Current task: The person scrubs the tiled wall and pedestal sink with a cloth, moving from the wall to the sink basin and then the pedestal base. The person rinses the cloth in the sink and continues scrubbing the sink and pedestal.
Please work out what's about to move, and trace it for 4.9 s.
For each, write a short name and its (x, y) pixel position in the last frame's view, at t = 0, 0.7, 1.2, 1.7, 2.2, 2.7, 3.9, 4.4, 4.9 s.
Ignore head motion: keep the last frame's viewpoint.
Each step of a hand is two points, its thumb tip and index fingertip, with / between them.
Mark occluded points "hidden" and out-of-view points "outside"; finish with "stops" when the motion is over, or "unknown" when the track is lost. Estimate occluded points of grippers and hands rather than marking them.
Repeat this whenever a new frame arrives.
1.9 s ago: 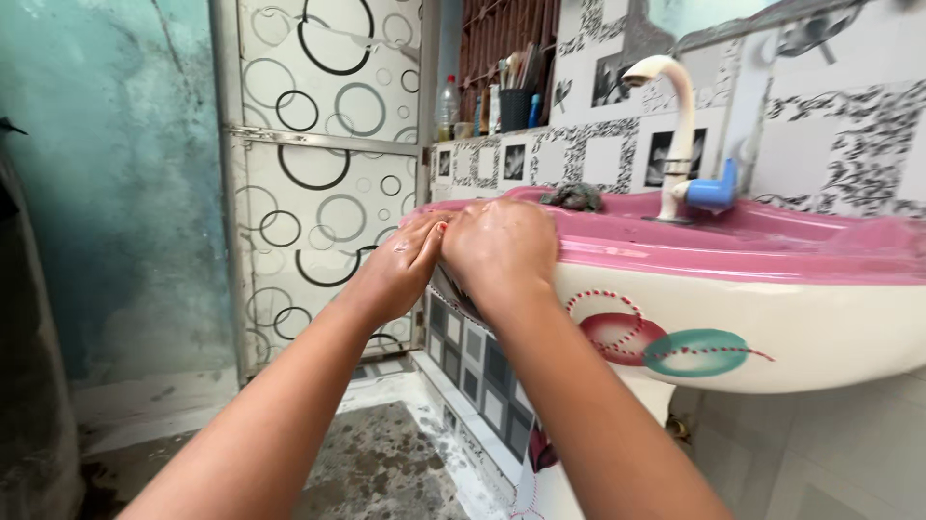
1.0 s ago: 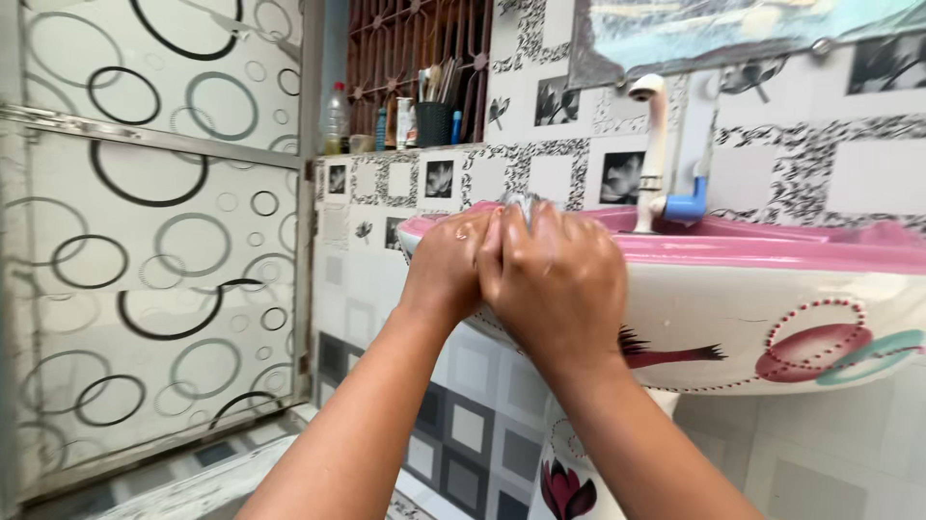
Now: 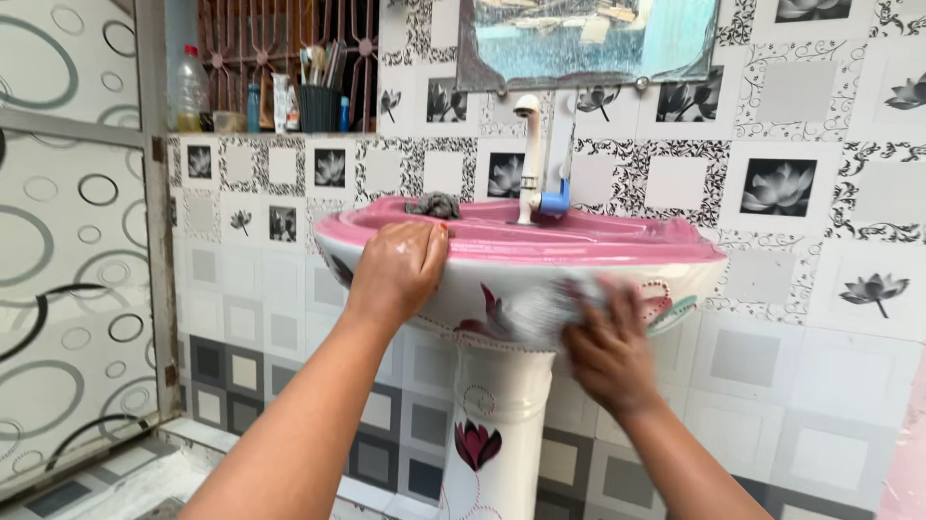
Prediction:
light grey cleaning cloth: (550, 306) (694, 258) (446, 277) (473, 223) (294, 244) (355, 275) (698, 256) (512, 347) (568, 368)
left hand: (438, 238)/(433, 243) (411, 219)/(420, 232) (363, 221)/(381, 232) (345, 212)/(362, 231) (275, 253)/(292, 235) (323, 226)/(337, 205) (370, 220)/(373, 238) (345, 262)/(332, 210) (427, 355)/(415, 329)
right hand: (558, 332)/(562, 325) (622, 294)/(639, 264) (449, 300)/(437, 277) (477, 200)/(489, 215) (315, 283)/(309, 250) (390, 323)/(379, 300) (663, 282)/(709, 266) (539, 331)/(545, 310) (532, 347)/(559, 343)

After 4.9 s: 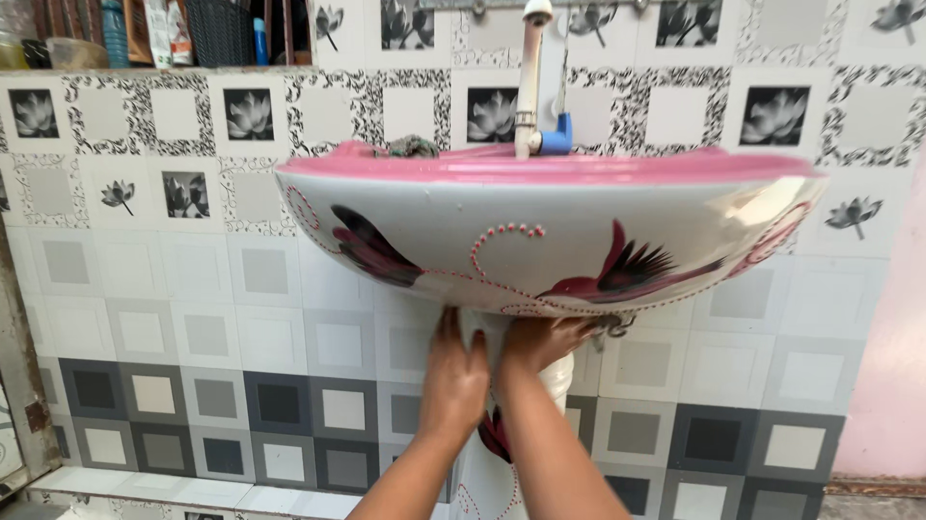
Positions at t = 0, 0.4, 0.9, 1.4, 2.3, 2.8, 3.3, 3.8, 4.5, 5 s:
light grey cleaning cloth: (611, 325) (594, 337) (572, 353) (551, 369) (456, 468) (431, 452) outside hidden hidden outside
left hand: (477, 331)/(447, 301) (512, 347)/(462, 311) (516, 355)/(467, 314) (511, 355)/(465, 315) (436, 413)/(423, 380) (405, 490)/(393, 456) outside outside outside outside
right hand: (569, 307)/(593, 299) (581, 327)/(581, 323) (576, 334)/(556, 342) (561, 384)/(568, 371) (478, 495)/(455, 477) (429, 489)/(436, 466) outside outside outside outside

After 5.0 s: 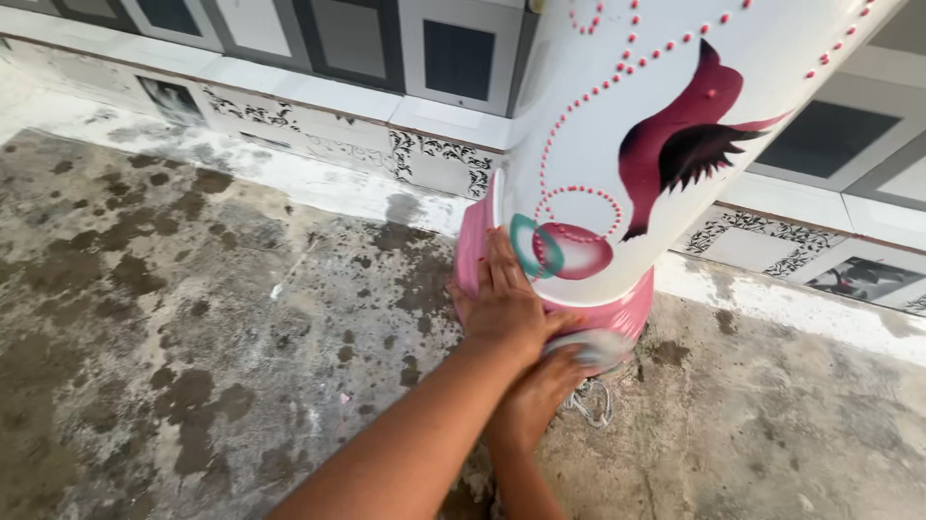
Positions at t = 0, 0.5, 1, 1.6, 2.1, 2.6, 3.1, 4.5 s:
light grey cleaning cloth: (593, 357) (436, 240) (433, 304) (609, 359) (633, 338) (655, 318) hidden (677, 247)
left hand: (578, 317)/(503, 233) (401, 294)/(368, 228) (331, 340)/(301, 264) (591, 326)/(484, 261) (579, 331)/(485, 259) (572, 333)/(477, 268) (571, 336)/(481, 266) (568, 335)/(485, 266)
right hand: (527, 359)/(572, 345) (447, 261)/(451, 225) (450, 321)/(448, 300) (607, 350)/(633, 339) (654, 214)/(642, 216) (623, 304)/(655, 301) (655, 274)/(649, 253) (658, 241)/(656, 231)

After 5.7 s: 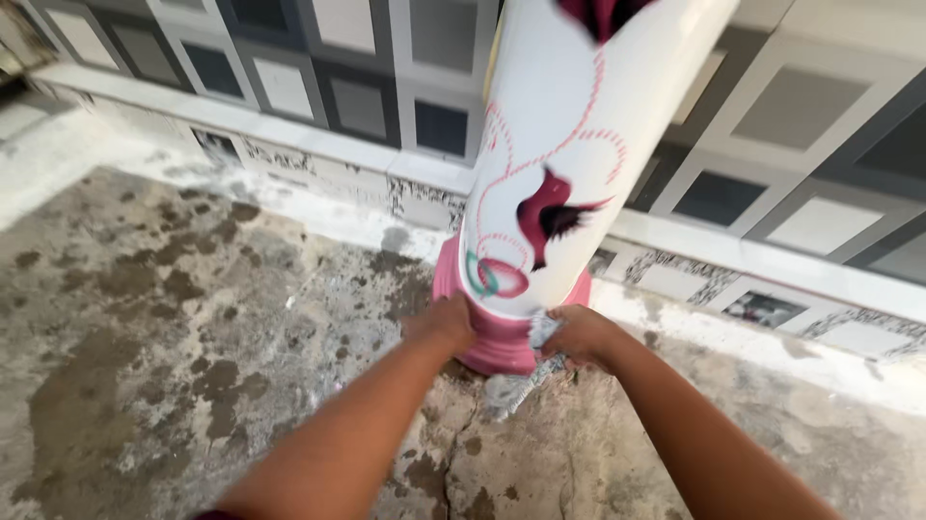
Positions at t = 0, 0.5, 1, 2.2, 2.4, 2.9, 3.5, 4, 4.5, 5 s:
light grey cleaning cloth: (535, 350) (639, 235) (718, 280) hidden hidden (681, 291) (468, 191) (456, 256) (445, 293) (434, 273)
left hand: (467, 335)/(457, 307) (400, 277)/(392, 226) (502, 223)/(465, 160) (537, 228)/(502, 159) (535, 229)/(506, 165) (463, 217)/(462, 160) (390, 230)/(394, 178) (406, 258)/(412, 210) (393, 259)/(399, 216) (389, 269)/(396, 221)
right hand: (549, 357)/(555, 320) (632, 258)/(637, 219) (716, 268)/(737, 249) (713, 169)/(682, 171) (684, 161)/(651, 175) (684, 267)/(668, 280) (478, 234)/(481, 198) (473, 278)/(479, 249) (458, 317)/(459, 296) (445, 290)/(451, 273)

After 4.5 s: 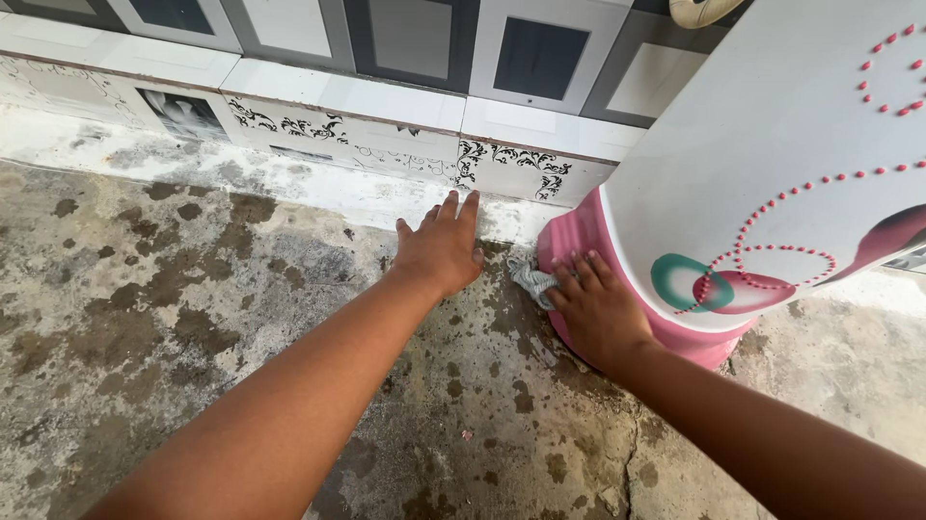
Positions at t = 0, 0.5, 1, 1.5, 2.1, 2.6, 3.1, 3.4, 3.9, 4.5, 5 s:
light grey cleaning cloth: (532, 282) (514, 258) (527, 222) (579, 372) (645, 87) outside (629, 83) outside (676, 157) (753, 158) (867, 139)
left hand: (476, 256)/(469, 192) (474, 270)/(466, 199) (478, 267)/(471, 200) (463, 268)/(456, 204) (508, 258)/(506, 186) (461, 208)/(448, 130) (534, 185)/(514, 107) (542, 166)/(527, 71) (534, 119)/outside (706, 73)/outside (908, 111)/outside
right hand: (561, 313)/(549, 281) (537, 281)/(533, 253) (536, 245)/(536, 220) (637, 397)/(593, 372) (671, 149)/(667, 107) (833, 7)/outside (660, 128)/(664, 80) outside (723, 177)/(715, 113) (864, 219)/(811, 170) (917, 207)/(923, 171)

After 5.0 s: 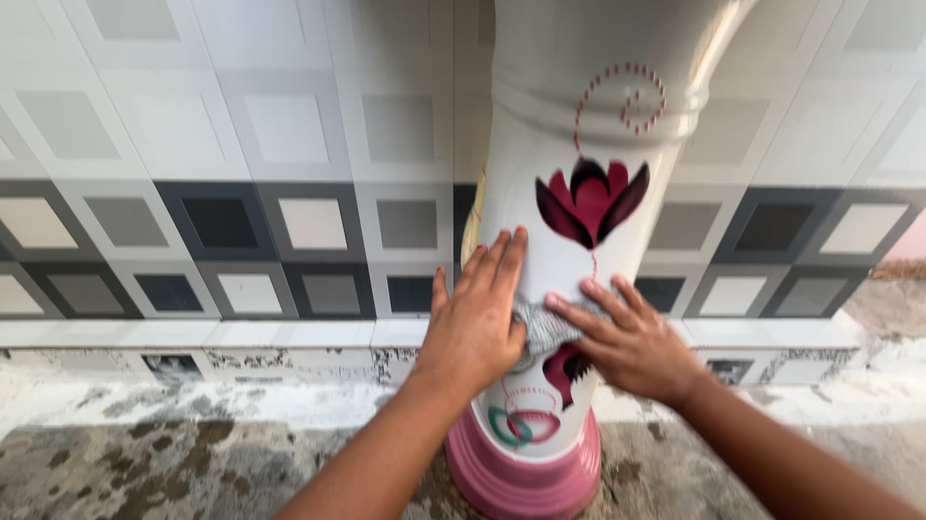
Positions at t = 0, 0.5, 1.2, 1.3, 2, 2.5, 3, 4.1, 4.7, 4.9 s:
light grey cleaning cloth: (541, 329) (551, 343) (662, 332) (651, 290) (594, 335) (635, 313) (598, 426) hidden (608, 441) (592, 467)
left hand: (517, 324)/(518, 232) (513, 319)/(523, 228) (476, 325)/(487, 289) (501, 328)/(507, 298) (546, 339)/(513, 275) (523, 380)/(513, 285) (511, 387)/(520, 302) (557, 452)/(487, 348) (554, 451)/(492, 348) (538, 438)/(494, 345)
right hand: (575, 357)/(571, 340) (590, 369)/(577, 353) (679, 331)/(666, 313) (674, 304)/(672, 287) (602, 364)/(644, 340) (635, 327)/(633, 323) (576, 447)/(590, 432) (610, 389)/(608, 378) (601, 471)/(606, 445) (579, 503)/(589, 480)

